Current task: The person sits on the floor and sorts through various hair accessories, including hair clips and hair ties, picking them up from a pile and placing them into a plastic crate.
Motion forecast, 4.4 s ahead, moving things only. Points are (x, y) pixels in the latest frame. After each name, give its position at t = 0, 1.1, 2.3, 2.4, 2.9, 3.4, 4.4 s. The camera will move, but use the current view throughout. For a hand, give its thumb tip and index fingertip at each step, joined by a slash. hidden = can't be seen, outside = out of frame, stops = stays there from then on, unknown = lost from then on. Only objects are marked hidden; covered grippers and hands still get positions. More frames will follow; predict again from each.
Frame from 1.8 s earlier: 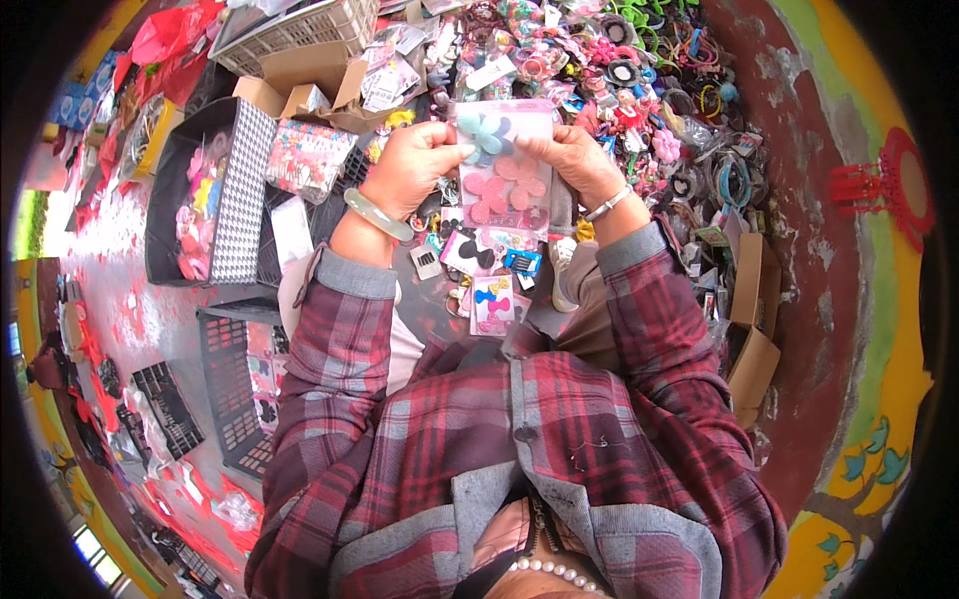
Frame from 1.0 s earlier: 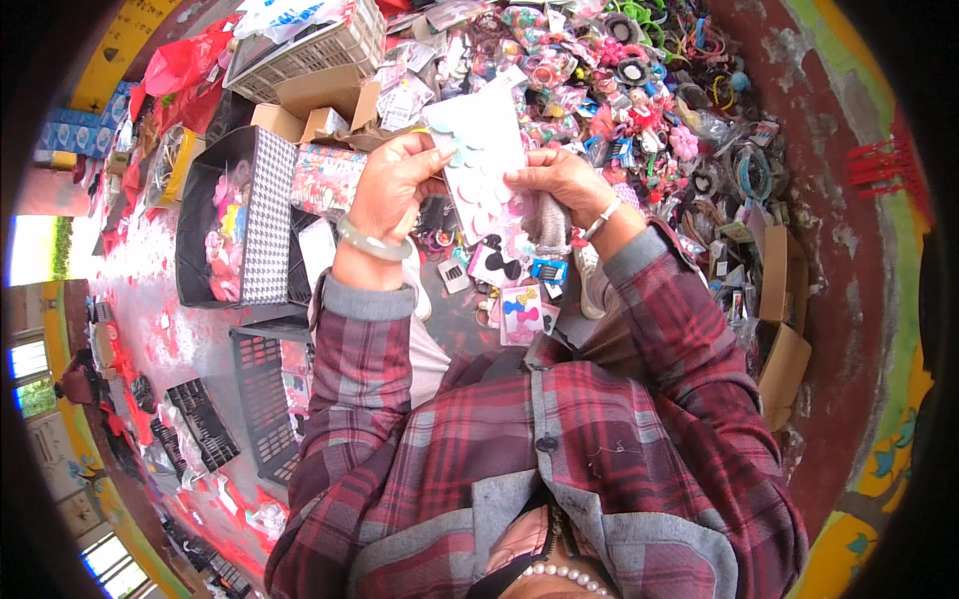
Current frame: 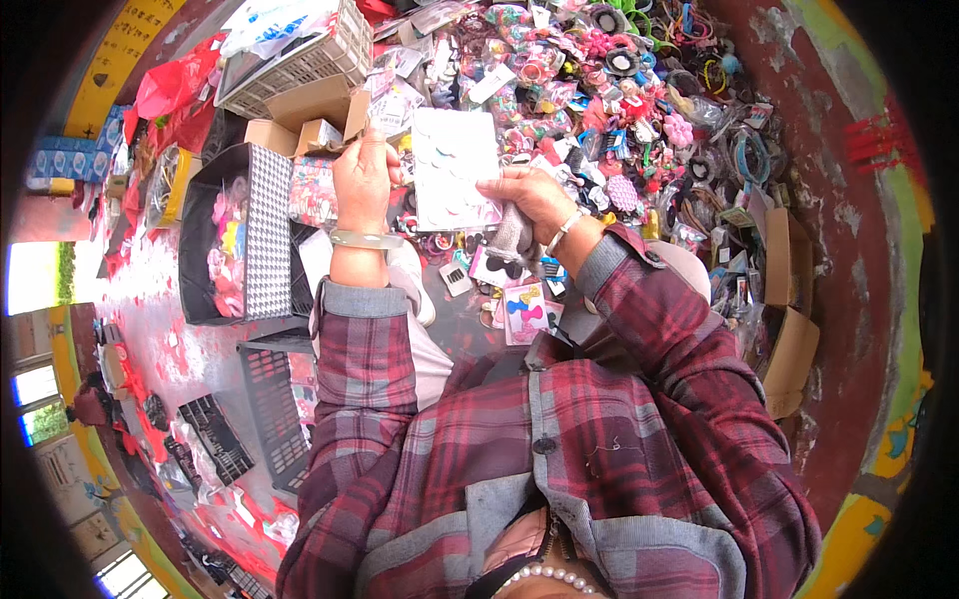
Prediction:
clear packet of pink and blue flower hair clips: (456, 168) (456, 164) (466, 145) (461, 144) (452, 162) (448, 180) (467, 172)
gray-brown cloth: (511, 234) (513, 229) (520, 220) (519, 221) (516, 228) (516, 244) (519, 213)
left hand: (378, 123)/(396, 159) (434, 152)/(435, 156) (387, 128)/(407, 146) (388, 129)/(409, 148) (397, 126)/(416, 143) (415, 141)/(420, 141) (436, 143)/(440, 143)
right hand: (484, 185)/(477, 187) (480, 182)/(473, 179) (492, 164)/(474, 156) (492, 162)/(469, 152) (479, 178)/(470, 174) (471, 195)/(465, 191) (494, 160)/(490, 151)

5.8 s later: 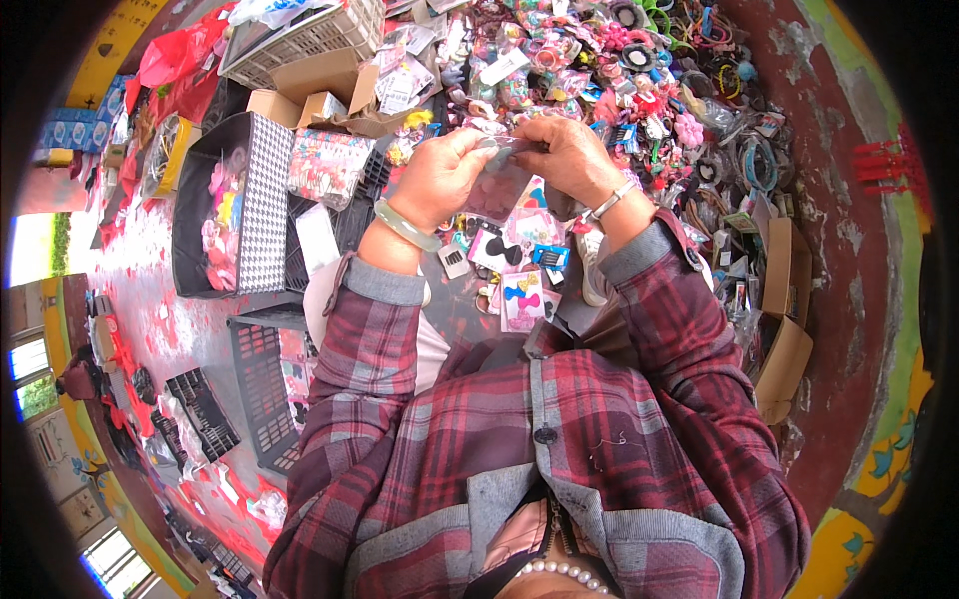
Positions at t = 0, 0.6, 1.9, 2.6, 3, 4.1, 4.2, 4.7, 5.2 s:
clear packet of pink and blue flower hair clips: (496, 174) (497, 182) (491, 186) (495, 194) (490, 183) (493, 136) (491, 131) (478, 128) (480, 120)
gray-brown cloth: (563, 201) (564, 204) (566, 206) (572, 206) (585, 199) (587, 183) (584, 179) (576, 187) (584, 186)
left hand: (491, 153)/(491, 150) (491, 147)/(491, 137) (489, 150)/(483, 161) (483, 161)/(491, 158) (476, 160)/(478, 154) (397, 110)/(411, 122) (400, 110)/(411, 122) (440, 116)/(453, 115) (438, 109)/(448, 99)
right hand: (519, 160)/(519, 143) (517, 162)/(510, 153) (516, 169)/(511, 155) (524, 164)/(526, 163) (527, 155)/(526, 127) (553, 132)/(557, 138) stops

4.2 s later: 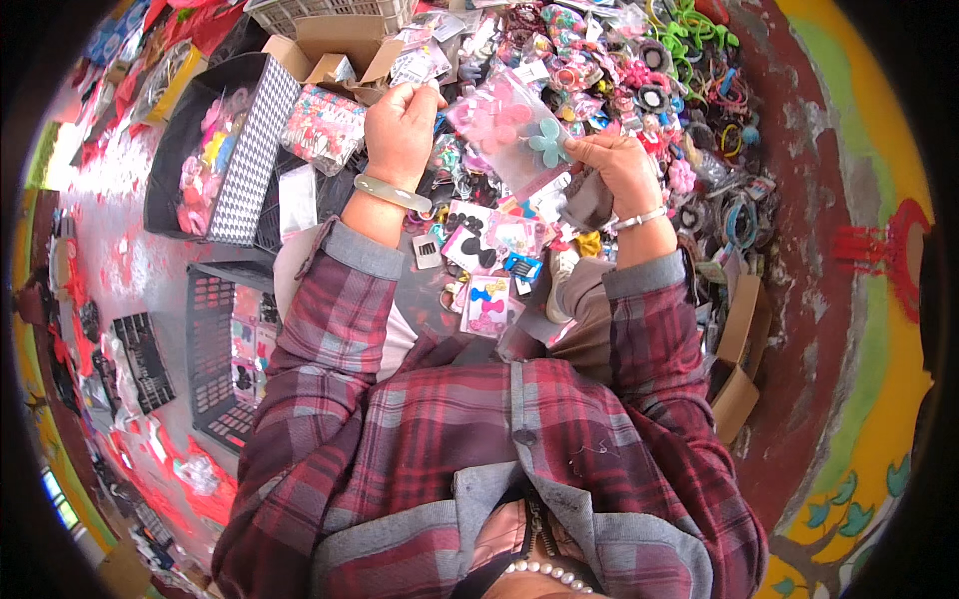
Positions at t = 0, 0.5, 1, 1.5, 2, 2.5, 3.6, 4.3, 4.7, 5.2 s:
clear packet of pink and blue flower hair clips: (511, 132) (505, 125) (508, 118) (513, 121) (521, 125) (500, 100) (503, 121) (511, 123) (515, 101) (512, 93)
gray-brown cloth: (587, 199) (584, 205) (590, 205) (582, 218) (594, 219) (581, 205) (578, 216) (575, 200) (560, 200) (557, 204)
left hand: (434, 87)/(440, 102) (473, 103)/(484, 107) (473, 97)/(483, 90) (483, 97)/(496, 93) (478, 96)/(495, 90) (454, 85)/(462, 86) (476, 93)/(487, 97) (437, 86)/(452, 92) (507, 128)/(513, 125) (505, 131)/(518, 115)
right hand: (572, 146)/(573, 151) (574, 147)/(572, 151) (570, 149)/(570, 150) (567, 167)/(566, 168) (580, 166)/(578, 174) (561, 145)/(571, 136) (561, 161)/(571, 165) (572, 140)/(573, 146) (564, 135)/(565, 136) (560, 137)/(557, 138)

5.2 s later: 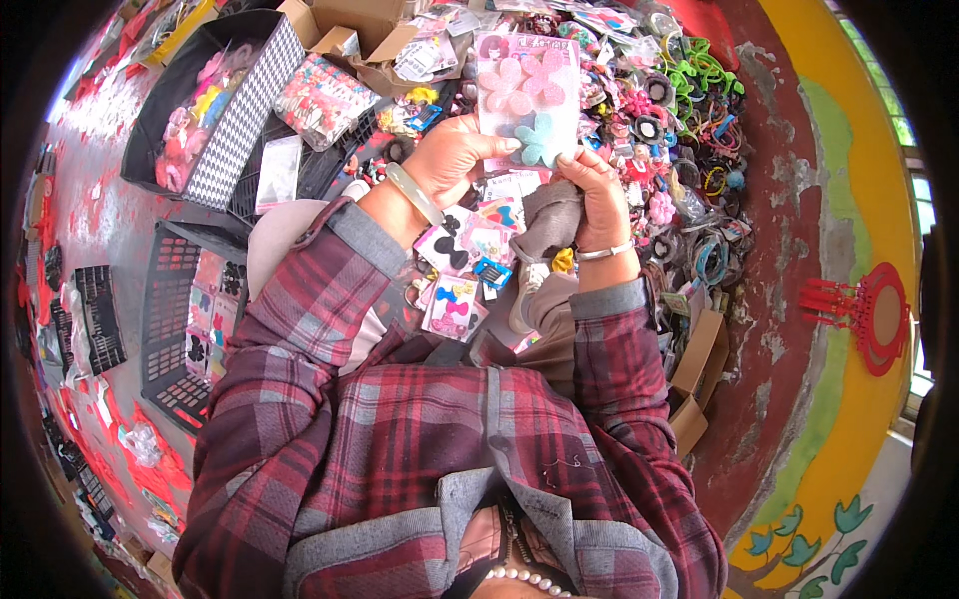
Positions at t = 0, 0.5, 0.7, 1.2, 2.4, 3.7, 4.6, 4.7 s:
clear packet of pink and blue flower hair clips: (527, 102) (526, 113) (529, 113) (521, 119) (534, 123) (538, 137) (537, 146) (538, 146)
gray-brown cloth: (548, 219) (550, 221) (552, 222) (552, 224) (547, 228) (549, 229) (559, 234) (561, 236)
left hand: (514, 138)/(528, 124) (514, 150)/(520, 138) (517, 148)/(524, 137) (510, 148)/(521, 138) (519, 142)/(527, 132) (519, 170)/(524, 157) (521, 177)/(539, 155) (520, 178)/(538, 155)
right hand: (564, 154)/(561, 154) (560, 156)/(556, 153) (562, 155)/(557, 152) (560, 155)/(555, 154) (544, 158)/(537, 155) (539, 170)/(539, 161) (550, 171)/(545, 154) (548, 172)/(544, 156)

